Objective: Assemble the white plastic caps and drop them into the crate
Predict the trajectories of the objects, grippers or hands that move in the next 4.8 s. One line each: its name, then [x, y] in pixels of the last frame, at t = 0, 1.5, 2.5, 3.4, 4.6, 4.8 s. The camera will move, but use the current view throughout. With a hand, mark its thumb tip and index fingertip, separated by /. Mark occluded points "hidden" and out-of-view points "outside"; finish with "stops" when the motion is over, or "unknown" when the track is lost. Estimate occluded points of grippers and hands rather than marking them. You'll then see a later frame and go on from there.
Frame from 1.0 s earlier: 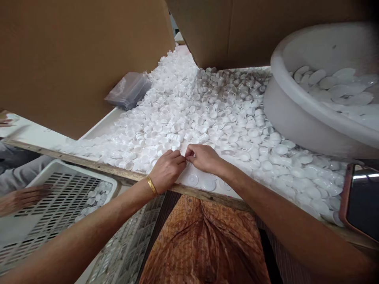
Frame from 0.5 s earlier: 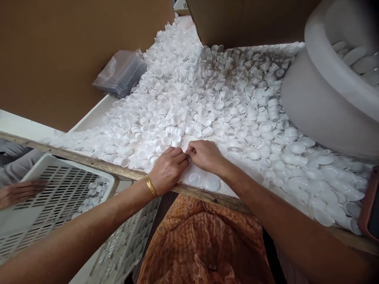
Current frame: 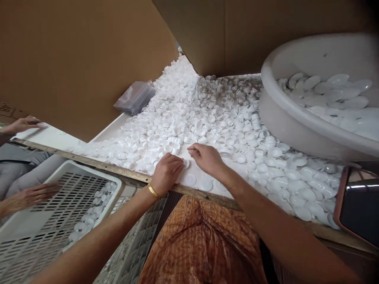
white plastic cap: [185, 163] [182, 151] [120, 166] hidden hidden hidden
white plastic cap: hidden hidden hidden [173, 167] [186, 168] [186, 168]
round translucent plastic disc: [189, 180] [189, 180] [192, 179] [185, 171] [187, 168] [187, 169]
left hand: [185, 164]/[185, 167] [180, 147]/[180, 154] [118, 164]/[118, 169] [173, 169]/[172, 174] [184, 175]/[181, 177] [184, 174]/[182, 176]
right hand: [190, 152]/[188, 153] [186, 156]/[184, 153] [196, 180]/[189, 176] [188, 176]/[184, 167] [189, 165]/[190, 169] [189, 165]/[190, 168]

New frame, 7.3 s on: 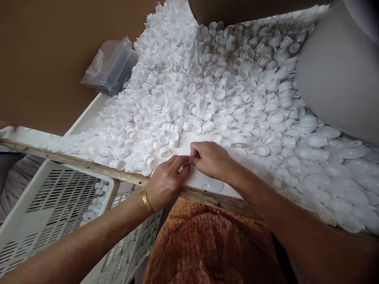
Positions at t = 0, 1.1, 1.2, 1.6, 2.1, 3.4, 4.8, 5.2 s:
white plastic cap: [191, 163] [180, 161] [181, 162] [71, 199] hidden hidden hidden hidden
white plastic cap: hidden hidden hidden hidden [159, 160] [169, 154] [183, 159] [185, 158]
left hand: [188, 172]/[191, 166] [179, 166]/[182, 168] [180, 166]/[183, 166] [71, 196]/[72, 203] [158, 159]/[158, 153] [173, 156]/[169, 148] [184, 165]/[184, 168] [184, 164]/[185, 165]
right hand: [192, 160]/[193, 159] [186, 163]/[182, 163] [187, 164]/[181, 165] [207, 138]/[202, 138] [195, 159]/[193, 156] [191, 169]/[187, 157] [185, 154]/[184, 156] [186, 154]/[186, 156]

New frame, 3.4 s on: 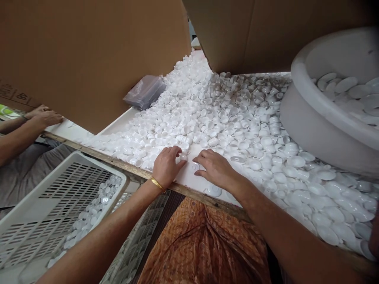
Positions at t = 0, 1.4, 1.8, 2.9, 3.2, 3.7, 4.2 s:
white plastic cap: [181, 159] [191, 163] [192, 163] hidden hidden hidden hidden
white plastic cap: hidden hidden hidden [187, 151] [187, 152] [196, 162] [198, 162]
left hand: [183, 161]/[181, 154] [192, 168]/[191, 171] [191, 166]/[192, 169] [187, 154]/[189, 149] [190, 156]/[188, 159] [196, 165]/[191, 169] [196, 167]/[193, 170]
right hand: [196, 173]/[194, 163] [193, 160]/[192, 161] [194, 160]/[193, 162] [206, 160]/[198, 156] [203, 164]/[200, 159] [198, 167]/[197, 163] [202, 161]/[194, 152]

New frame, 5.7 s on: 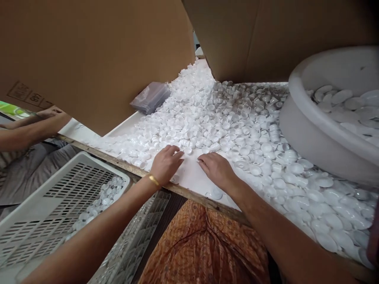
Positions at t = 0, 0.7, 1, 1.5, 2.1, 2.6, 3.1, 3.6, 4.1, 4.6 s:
white plastic cap: [180, 155] [196, 170] [199, 169] [199, 172] hidden hidden hidden hidden hidden hidden
white plastic cap: hidden hidden hidden hidden hidden [170, 169] [195, 171] [188, 165] [194, 171] [199, 171]
round translucent plastic disc: hidden hidden hidden hidden hidden [203, 162] [220, 172] [213, 170] [200, 174] [200, 171]
left hand: [184, 158]/[185, 154] [197, 173]/[196, 177] [198, 175]/[193, 181] [196, 175]/[196, 178] [149, 169]/[149, 169] [170, 173]/[171, 174] [196, 175]/[197, 173] [189, 168]/[190, 169] [196, 175]/[196, 178] [198, 178]/[194, 184]
right hand: [201, 162]/[200, 161] [204, 167]/[198, 166] [204, 168]/[199, 167] [199, 164]/[198, 169] [214, 152]/[212, 149] [203, 166]/[200, 159] [218, 179]/[217, 172] [210, 164]/[211, 166] [202, 168]/[198, 168] [198, 166]/[197, 168]

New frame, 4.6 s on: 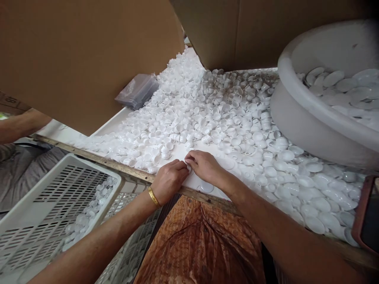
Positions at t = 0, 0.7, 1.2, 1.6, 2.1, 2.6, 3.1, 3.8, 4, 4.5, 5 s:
white plastic cap: [188, 166] [188, 167] [185, 158] [187, 158] [191, 160] [164, 164] hidden hidden hidden hidden hidden
round translucent plastic disc: [207, 187] [207, 187] [207, 187] [207, 187] [207, 187] [207, 187] [207, 187] [198, 182] stops
left hand: [188, 174]/[184, 180] [188, 172]/[187, 177] [181, 159]/[184, 163] [184, 159]/[187, 163] [192, 163]/[195, 168] [163, 164]/[165, 166] [164, 162]/[167, 157] [192, 170]/[193, 172] [187, 163]/[186, 167] stops
right hand: [187, 161]/[186, 163] [186, 161]/[186, 165] [186, 152]/[183, 157] [189, 150]/[182, 152] [193, 156]/[185, 151] [191, 151]/[184, 142] [210, 172]/[208, 165] [201, 175]/[196, 168] [191, 168]/[190, 161] [193, 166]/[191, 159] [190, 155]/[191, 158]

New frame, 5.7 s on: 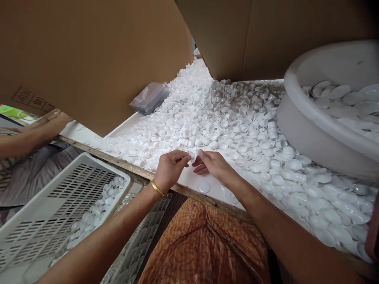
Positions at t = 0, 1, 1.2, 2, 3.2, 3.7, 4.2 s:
white plastic cap: [192, 157] [155, 167] hidden hidden hidden hidden hidden
round translucent plastic disc: [203, 187] [203, 187] [205, 187] [197, 168] [197, 165] [198, 164] hidden
white plastic cap: hidden hidden hidden [183, 163] [196, 162] stops
left hand: [189, 156]/[192, 160] [153, 167]/[155, 170] [101, 191]/[94, 202] [183, 167]/[185, 160] [196, 168]/[193, 172] [195, 168]/[196, 170] [194, 161]/[196, 162]
right hand: [200, 149]/[196, 161] [199, 160]/[200, 169] [210, 189]/[202, 179] [198, 173]/[195, 164] [198, 159]/[196, 161] [196, 161]/[196, 163] [200, 156]/[197, 164]

